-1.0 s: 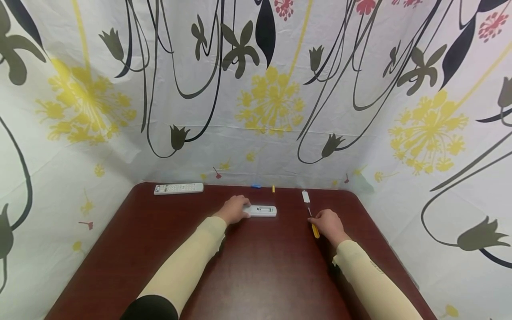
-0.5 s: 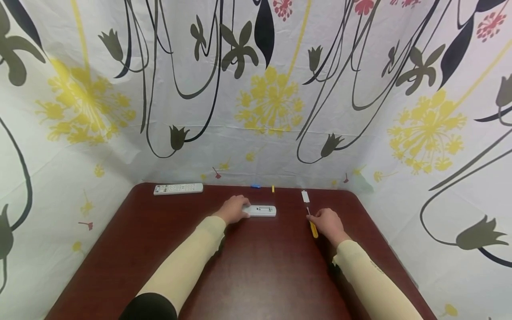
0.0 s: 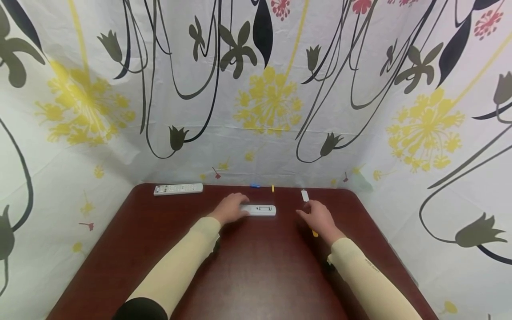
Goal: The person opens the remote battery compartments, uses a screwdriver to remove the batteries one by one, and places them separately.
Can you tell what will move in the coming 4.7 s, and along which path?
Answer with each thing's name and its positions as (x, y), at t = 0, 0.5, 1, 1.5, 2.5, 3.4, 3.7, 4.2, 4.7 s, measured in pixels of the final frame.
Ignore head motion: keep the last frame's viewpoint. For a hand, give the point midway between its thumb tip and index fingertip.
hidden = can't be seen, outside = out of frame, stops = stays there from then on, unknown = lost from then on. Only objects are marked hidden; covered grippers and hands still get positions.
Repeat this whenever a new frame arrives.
left hand: (253, 208) (248, 207) (243, 208) (236, 206) (182, 190) (182, 192) (181, 193) (185, 196) (187, 197)
right hand: (305, 212) (284, 209) (275, 212) (274, 213) (277, 216) stops

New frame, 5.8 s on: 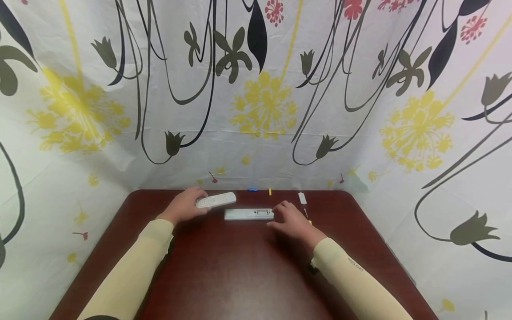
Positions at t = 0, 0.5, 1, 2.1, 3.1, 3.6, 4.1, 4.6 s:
white remote with rounded ends: (210, 202) (218, 204) (231, 210) (251, 215) (254, 217) stops
left hand: (212, 205) (221, 208) (233, 213) (251, 220) (256, 220) stops
right hand: (275, 219) (274, 218) (271, 217) (264, 218) stops

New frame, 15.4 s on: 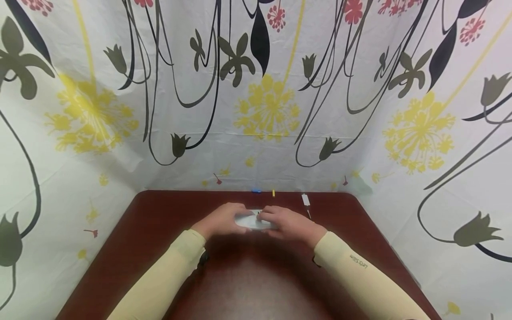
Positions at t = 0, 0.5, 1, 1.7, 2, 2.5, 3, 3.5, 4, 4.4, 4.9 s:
small white battery cover: (266, 222) (266, 221) (267, 218) (266, 217) (266, 217) (268, 217) (268, 217) (267, 217) (269, 216) (269, 212) (279, 205)
right hand: (265, 227) (266, 226) (266, 223) (267, 219) (267, 219) (267, 219) (267, 220) (265, 219) (268, 215) (271, 212) (283, 207)

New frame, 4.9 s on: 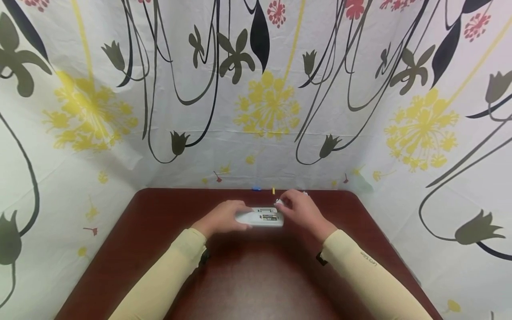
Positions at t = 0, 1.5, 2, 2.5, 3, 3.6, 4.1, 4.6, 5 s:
small white battery cover: (279, 204) (314, 187) (316, 184) (317, 184) (314, 190) (313, 194) stops
right hand: (283, 205) (319, 188) (321, 186) (323, 187) (319, 194) (319, 198) (319, 198) (305, 193) (283, 204)

